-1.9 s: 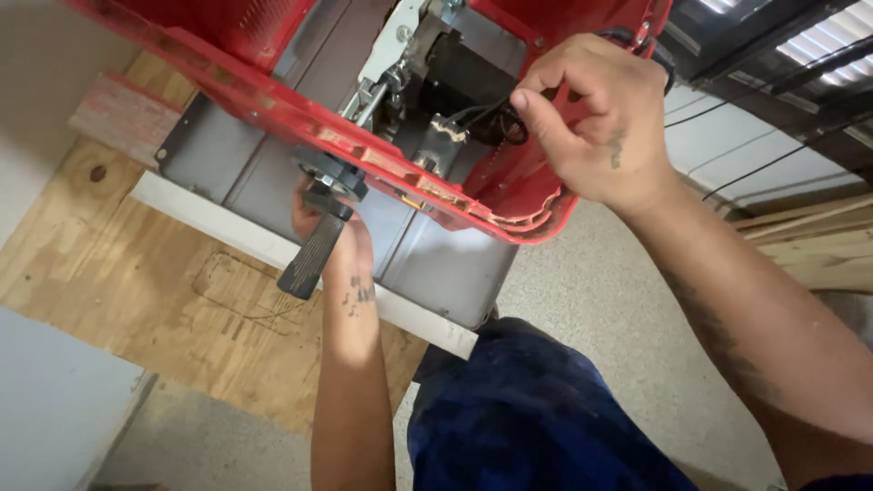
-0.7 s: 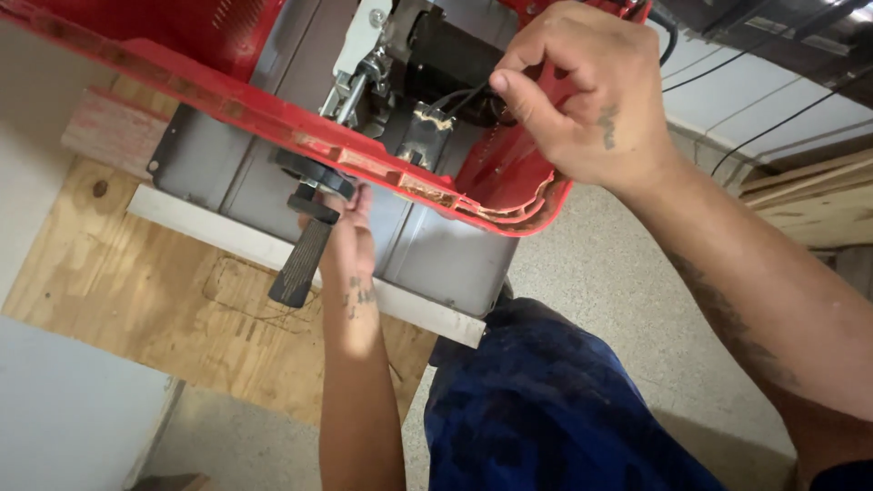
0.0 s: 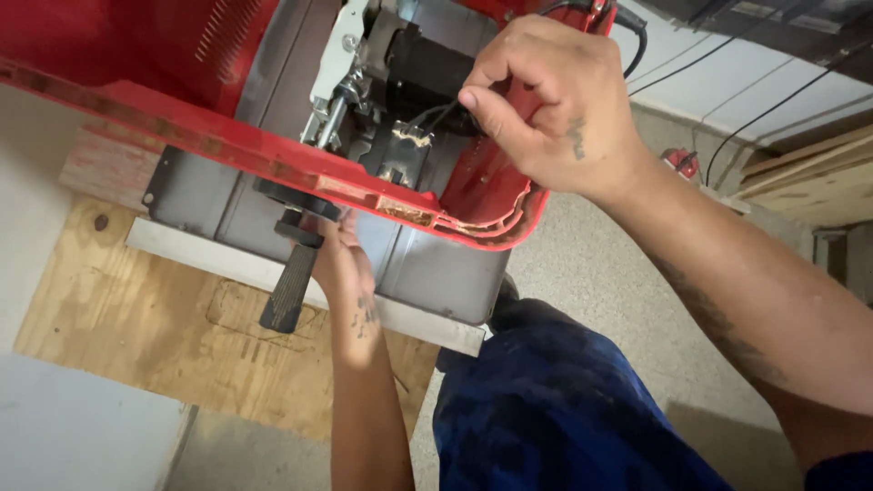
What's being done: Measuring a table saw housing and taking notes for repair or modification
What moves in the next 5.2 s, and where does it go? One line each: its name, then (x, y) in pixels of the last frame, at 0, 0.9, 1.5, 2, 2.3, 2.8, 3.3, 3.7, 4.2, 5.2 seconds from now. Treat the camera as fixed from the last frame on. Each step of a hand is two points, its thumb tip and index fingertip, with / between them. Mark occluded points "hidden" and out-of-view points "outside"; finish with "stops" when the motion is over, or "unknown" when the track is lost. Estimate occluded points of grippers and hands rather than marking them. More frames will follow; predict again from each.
black power cord: (460, 101) (455, 93) (460, 106) (520, 49) stops
left hand: (337, 211)/(305, 209) (338, 230)/(342, 196) (353, 203)/(348, 193) (372, 198)/(376, 199) (359, 207)/(376, 220) (316, 310)/(253, 291) (327, 271)/(268, 217) (322, 258)/(273, 184) (334, 225)/(264, 177) (300, 231)/(278, 180)
right hand: (461, 82)/(482, 97) (456, 80)/(479, 95) (451, 112)/(455, 88) (427, 38)/outside (608, 139)/(528, 131) (382, 251)/(366, 236) (345, 188)/(330, 185) (318, 188)/(316, 178) (345, 201)/(356, 185) (347, 191)/(344, 184)

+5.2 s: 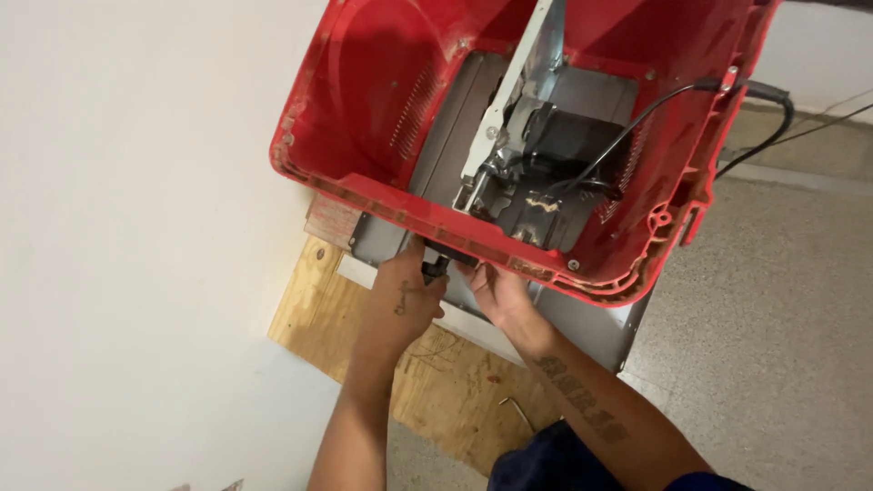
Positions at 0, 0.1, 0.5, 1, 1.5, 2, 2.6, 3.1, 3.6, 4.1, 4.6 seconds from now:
black handwheel with crank handle: (446, 256) (440, 253) (431, 253) (438, 260) (440, 249) (429, 247) (417, 240) (426, 250) (393, 238) stops
left hand: (446, 277)/(434, 239) (439, 276)/(434, 241) (428, 277)/(424, 238) (442, 252)/(426, 245) (471, 259)/(424, 243) (452, 242)/(423, 239) (438, 239)/(415, 243) (458, 254)/(399, 233) (441, 239)/(402, 226) (429, 233)/(407, 226) (430, 234)/(392, 229)
right hand: (485, 242)/(483, 236) (482, 240)/(479, 235) (485, 246)/(470, 249) (485, 248)/(472, 247) (487, 243)/(474, 251) (485, 246)/(486, 251) (483, 240)/(469, 244) (476, 243)/(474, 250) (470, 244)/(470, 249) (451, 241)/(455, 239) (447, 237)/(451, 235)

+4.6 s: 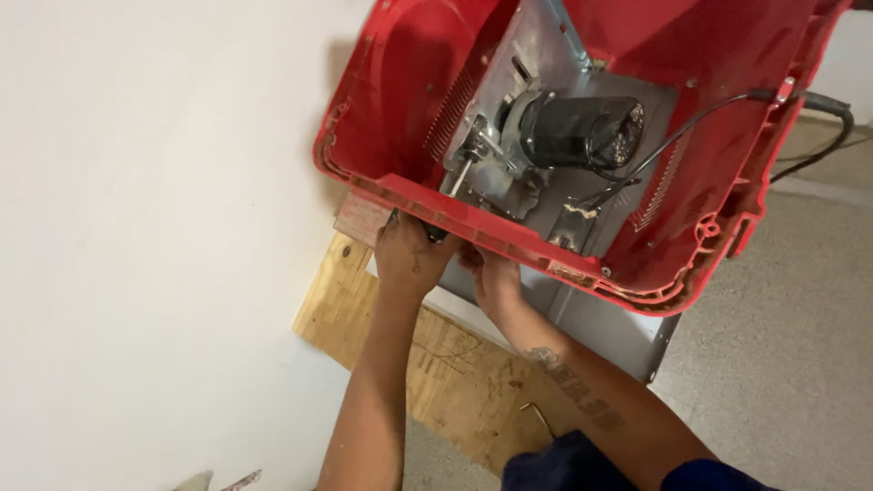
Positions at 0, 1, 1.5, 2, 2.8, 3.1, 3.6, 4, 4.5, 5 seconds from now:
black handwheel with crank handle: (428, 229) (426, 224) (420, 221) (413, 217) (421, 222) (432, 223) stops
left hand: (462, 228)/(425, 222) (426, 200)/(417, 192) (425, 205)/(412, 201) (421, 209)/(412, 214) (418, 223)/(408, 212) (427, 211)/(414, 208) (421, 211)/(418, 209) (422, 281)/(380, 258) outside/(506, 488) outside
right hand: (475, 234)/(479, 232) (481, 230)/(468, 236) (462, 219)/(464, 233) (474, 228)/(464, 239) (484, 225)/(468, 247) (483, 234)/(470, 244) (534, 363)/(527, 337) (536, 378)/(521, 345) (506, 393)/(513, 368) (514, 388)/(505, 363)

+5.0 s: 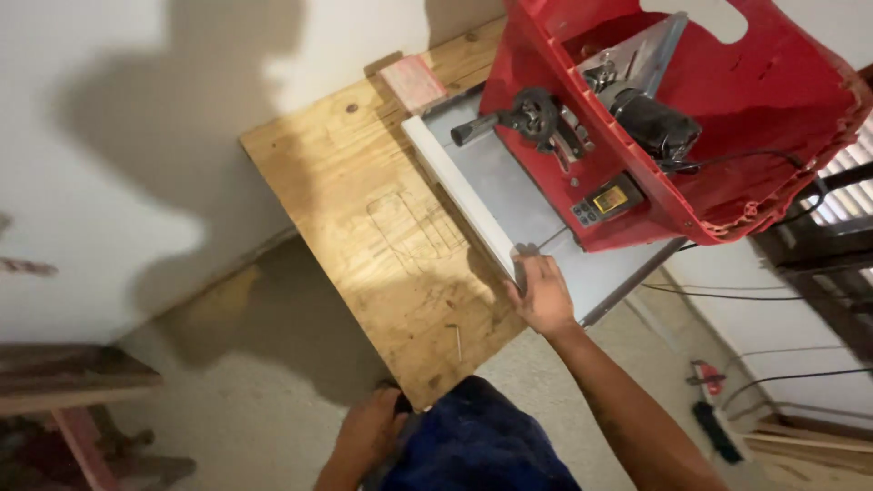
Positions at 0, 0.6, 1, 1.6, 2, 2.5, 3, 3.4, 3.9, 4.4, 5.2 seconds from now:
tiny reddish pencil stub: (449, 304) (449, 304) (449, 304) (454, 295) (453, 329) (500, 331) (497, 305) (503, 308) (497, 303) (490, 300) (481, 283)
left hand: (406, 416)/(402, 403) (425, 415)/(426, 399) (452, 340)/(452, 329) (456, 313)/(456, 305) (455, 323)/(459, 321) (510, 338)/(505, 325) (503, 314)/(494, 305) (501, 314)/(494, 306) (490, 314)/(488, 301) (482, 305)/(486, 301) (484, 296)/(483, 291)
right hand: (509, 281)/(515, 257) (505, 283)/(515, 258) (508, 284)/(517, 259) (507, 280)/(517, 255) (504, 279)/(516, 256) (513, 279)/(524, 262) (513, 320)/(511, 311) (504, 306)/(502, 309) (492, 306)/(496, 309) (487, 298)/(492, 305) (481, 286)/(487, 284)

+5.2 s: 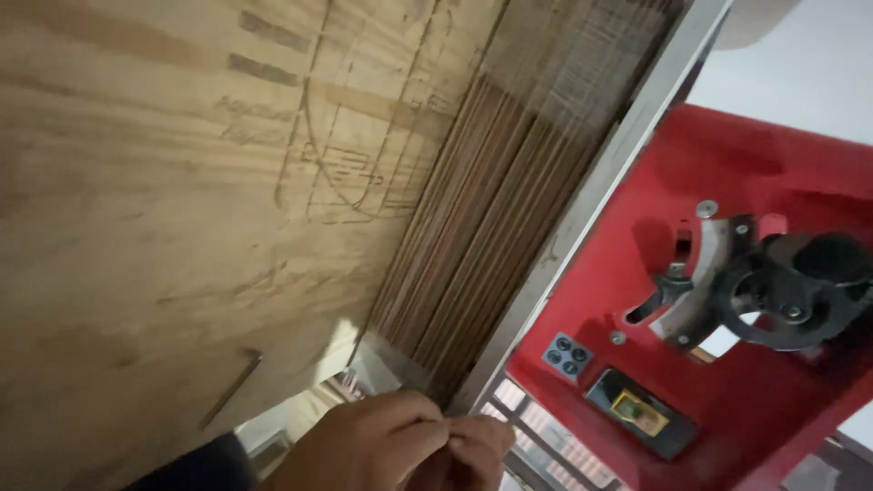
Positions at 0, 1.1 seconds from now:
left hand: (430, 453)/(441, 447) (432, 434)/(442, 417)

